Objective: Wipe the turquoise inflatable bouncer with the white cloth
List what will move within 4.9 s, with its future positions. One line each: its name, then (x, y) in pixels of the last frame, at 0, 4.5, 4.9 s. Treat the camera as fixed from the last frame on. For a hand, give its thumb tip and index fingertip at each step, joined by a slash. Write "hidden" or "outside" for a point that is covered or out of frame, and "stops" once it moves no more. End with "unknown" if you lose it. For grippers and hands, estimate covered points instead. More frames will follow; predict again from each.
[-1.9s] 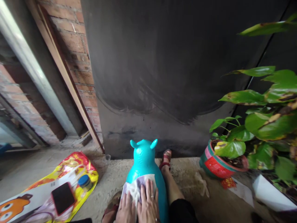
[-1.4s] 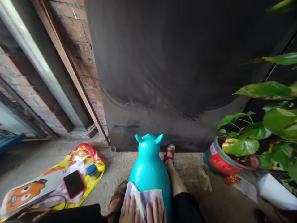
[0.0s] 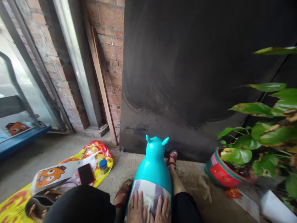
white cloth with purple stripes: (149, 198) (153, 200) (152, 186)
left hand: (142, 207)/(141, 194) (139, 210)/(143, 198) (147, 203)/(151, 185)

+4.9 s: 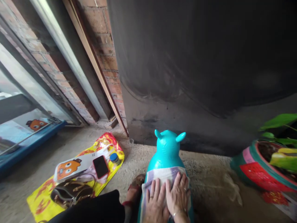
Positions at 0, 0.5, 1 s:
white cloth with purple stripes: (165, 186) (164, 177) (152, 183)
left hand: (160, 204)/(163, 185) (164, 195)/(163, 177) (154, 193)/(154, 182)
right hand: (168, 181)/(179, 175) (169, 171)/(179, 168) (156, 139)/(161, 143)

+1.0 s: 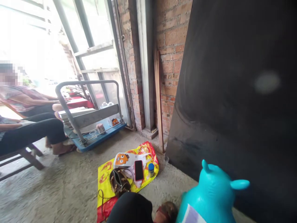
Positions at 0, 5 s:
white cloth with purple stripes: (193, 217) outside
right hand: (203, 167)/(206, 174) (215, 176)/(218, 176)

